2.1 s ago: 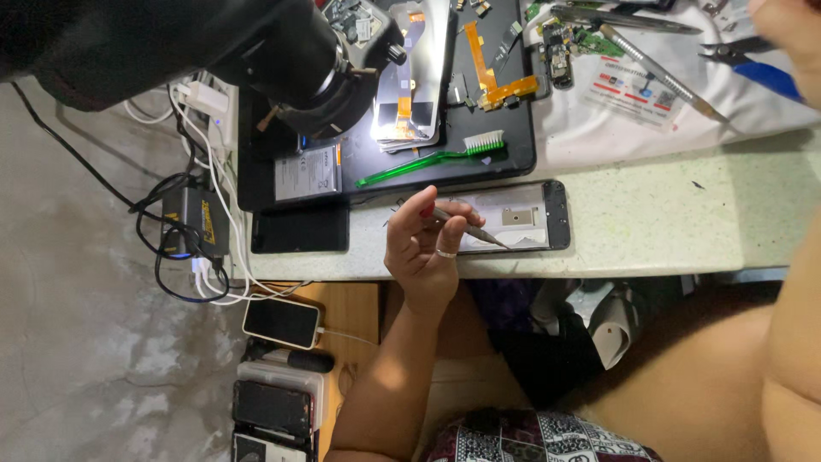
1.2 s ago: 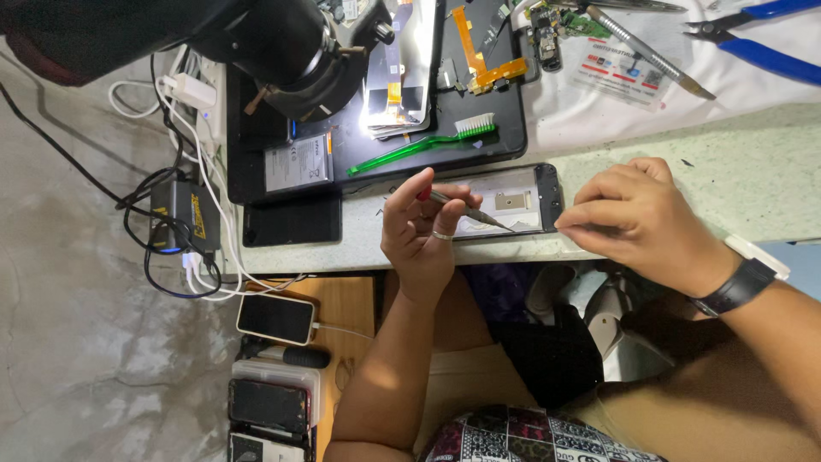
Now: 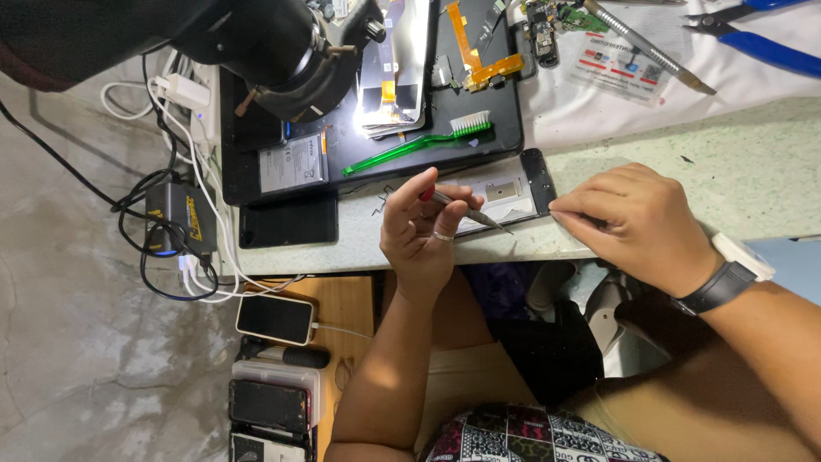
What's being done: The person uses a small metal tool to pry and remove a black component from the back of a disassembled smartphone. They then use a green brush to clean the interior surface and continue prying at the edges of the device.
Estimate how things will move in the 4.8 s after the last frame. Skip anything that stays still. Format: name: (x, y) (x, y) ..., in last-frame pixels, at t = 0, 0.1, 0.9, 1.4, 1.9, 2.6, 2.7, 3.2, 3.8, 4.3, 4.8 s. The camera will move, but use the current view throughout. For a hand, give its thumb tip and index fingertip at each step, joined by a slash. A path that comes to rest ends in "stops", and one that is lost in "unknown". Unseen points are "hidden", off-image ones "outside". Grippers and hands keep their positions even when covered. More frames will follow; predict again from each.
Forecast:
red-capped precision screwdriver: (468, 210) (468, 211) (464, 199) (504, 179) (508, 179) (506, 179) (506, 179) (505, 178) (506, 178) (507, 179) (530, 187)
left hand: (459, 207)/(431, 172) (460, 208)/(431, 173) (448, 195)/(412, 162) (494, 174)/(470, 134) (500, 171)/(478, 132) (500, 172)/(476, 132) (500, 173)/(478, 132) (499, 171)/(474, 130) (501, 172)/(476, 132) (501, 172)/(477, 133) (532, 180)/(524, 144)

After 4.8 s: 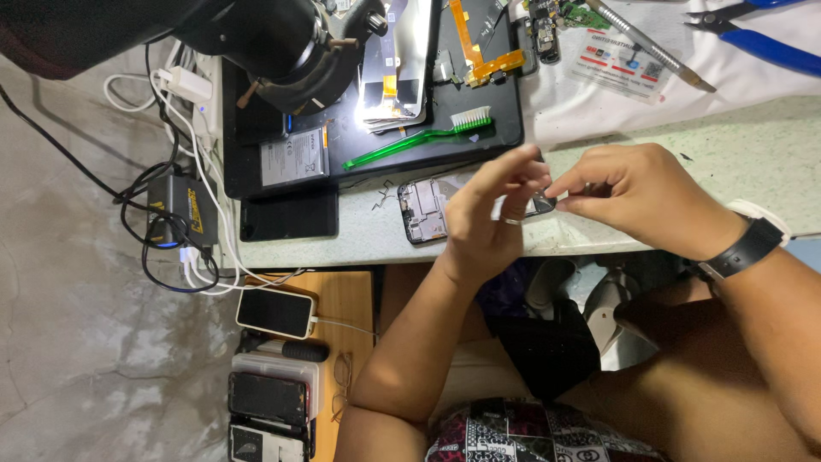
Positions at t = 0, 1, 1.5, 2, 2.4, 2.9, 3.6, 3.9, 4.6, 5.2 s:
red-capped precision screwdriver: (531, 184) hidden hidden hidden hidden hidden (393, 182) (380, 200) (380, 207) (381, 210)
disassembled smartphone frame: (476, 198) (474, 200) (477, 198) (481, 195) (477, 195) (483, 196) (485, 190) (496, 195) (527, 193) (571, 158)
left hand: (533, 177)/(525, 141) (563, 180)/(577, 145) (557, 187)/(576, 154) (546, 196)/(589, 157) (550, 206)/(597, 171) (580, 211)/(598, 164) (393, 191)/(330, 167) (374, 195)/(319, 174) (402, 191)/(372, 155) (401, 189)/(370, 154)
right hand: (565, 211)/(556, 198) (557, 210)/(555, 192) (563, 207)/(559, 182) (561, 213)/(561, 185) (562, 209)/(550, 166) (563, 213)/(556, 184) (555, 215)/(530, 191) (561, 231)/(550, 206) (545, 231)/(544, 183) (622, 132)/(533, 160)

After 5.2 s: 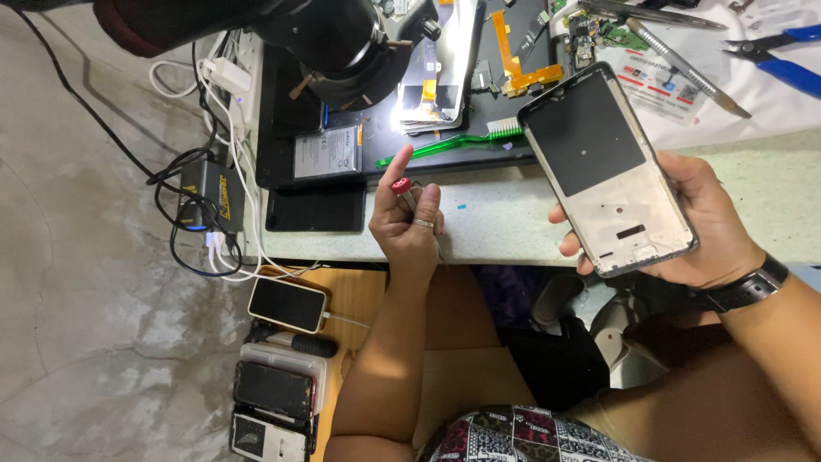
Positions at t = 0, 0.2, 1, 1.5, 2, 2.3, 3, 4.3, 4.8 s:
red-capped precision screwdriver: (413, 205) (417, 205) (420, 203) (422, 203) (418, 204) (419, 203) (517, 136) (641, 44) (641, 44)
disassembled smartphone frame: (608, 171) (612, 172) (617, 172) (619, 171) (595, 231) (563, 218) (555, 217) (543, 224) (554, 230)
green toothbrush: (450, 144) (450, 144) (450, 144) (450, 144) (450, 144) (450, 144) (450, 144) (474, 159) (421, 219)
left hand: (435, 187)/(408, 149) (441, 187)/(413, 149) (444, 186)/(418, 148) (445, 187)/(419, 147) (443, 188)/(421, 154) (447, 192)/(426, 156) (486, 197)/(452, 157) (452, 170)/(455, 152) (412, 221)/(410, 220)
right hand: (665, 148)/(569, 169) (666, 148)/(571, 169) (671, 141)/(578, 160) (672, 141)/(580, 161) (616, 200)/(607, 195) (570, 185)/(575, 180) (587, 152)/(566, 131) (541, 275)/(498, 240) (542, 276)/(508, 251)

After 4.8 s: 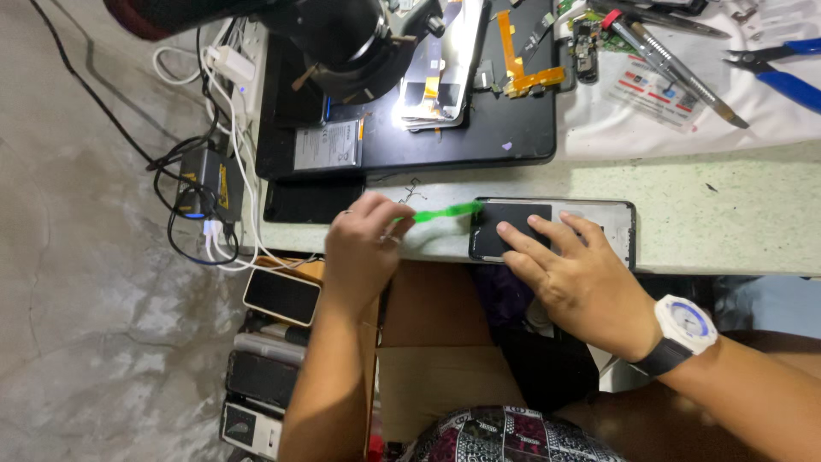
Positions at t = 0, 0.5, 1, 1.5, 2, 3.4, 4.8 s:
disassembled smartphone frame: (553, 232) (552, 232) (553, 236) (563, 228) (563, 227) (551, 210) (564, 213)
green toothbrush: (421, 216) (380, 207) (414, 212) (567, 199) (570, 216) (564, 241) (461, 215)
left hand: (412, 217)/(410, 216) (365, 217)/(372, 210) (410, 215)/(408, 212) (536, 206)/(545, 204) (532, 205)/(546, 200) (525, 237)/(539, 235) (446, 219)/(443, 215)
right hand: (539, 278)/(507, 251) (542, 277)/(495, 249) (540, 280)/(499, 252) (532, 283)/(509, 263) (533, 280)/(509, 256) (605, 249)/(586, 151) (611, 260)/(605, 194)

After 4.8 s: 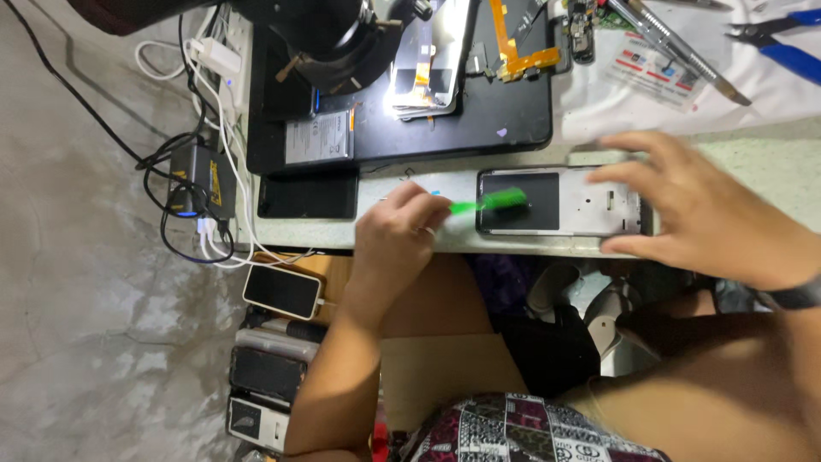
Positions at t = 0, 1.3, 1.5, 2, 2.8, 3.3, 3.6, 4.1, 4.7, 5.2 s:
green toothbrush: (457, 208) (480, 239) (479, 234) (416, 199) (440, 167) (436, 170) (439, 171) (430, 175) (430, 175) (428, 184)
left hand: (442, 212)/(438, 209) (460, 241)/(473, 238) (449, 243)/(468, 232) (407, 198)/(407, 193) (404, 190)/(416, 166) (399, 191)/(412, 167) (412, 188)/(413, 174) (521, 206)/(508, 195) (410, 182)/(415, 177) (385, 202)/(402, 182)
right hand: (610, 247)/(602, 181) (613, 247)/(616, 118) (616, 245)/(599, 148) (643, 234)/(625, 167) (708, 73)/(741, 47) (741, 52)/(745, 36) (815, 29)/(812, 31) outside/(806, 29) (525, 126)/(570, 137) (521, 196)/(526, 169)

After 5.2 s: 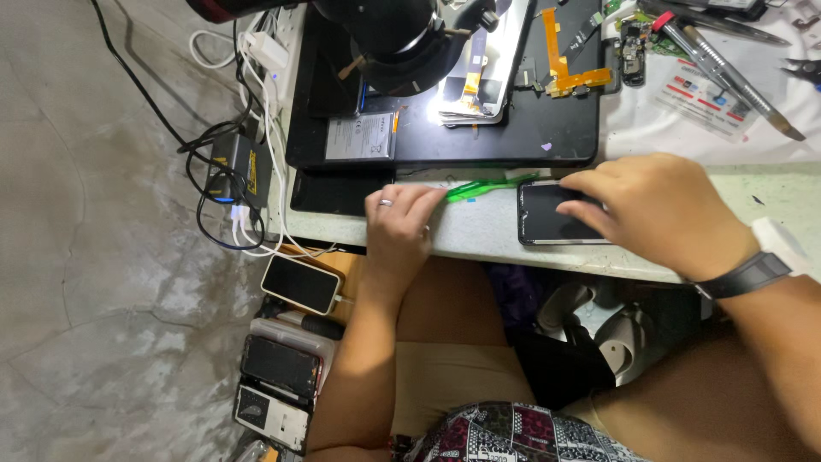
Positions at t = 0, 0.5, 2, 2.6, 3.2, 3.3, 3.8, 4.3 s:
green toothbrush: (472, 190) (475, 198) (475, 198) (475, 198) (475, 198) (475, 198) (475, 205) (489, 197)
slim silver metal tool: hidden hidden (388, 223) (400, 223) (392, 207) (397, 211) (442, 203) (470, 192)
left hand: (425, 204)/(445, 186) (415, 188)/(406, 180) (385, 246)/(381, 251) (381, 238)/(378, 232) (365, 234)/(370, 219) (360, 244)/(368, 226) (417, 211)/(424, 198) (462, 215)/(456, 188)
right hand: (568, 211)/(576, 186) (520, 231)/(509, 183) (482, 224)/(493, 186) (485, 215)/(497, 186) (481, 218)/(495, 188) (481, 216)/(488, 187) (489, 212)/(489, 191) (511, 198)/(505, 191)

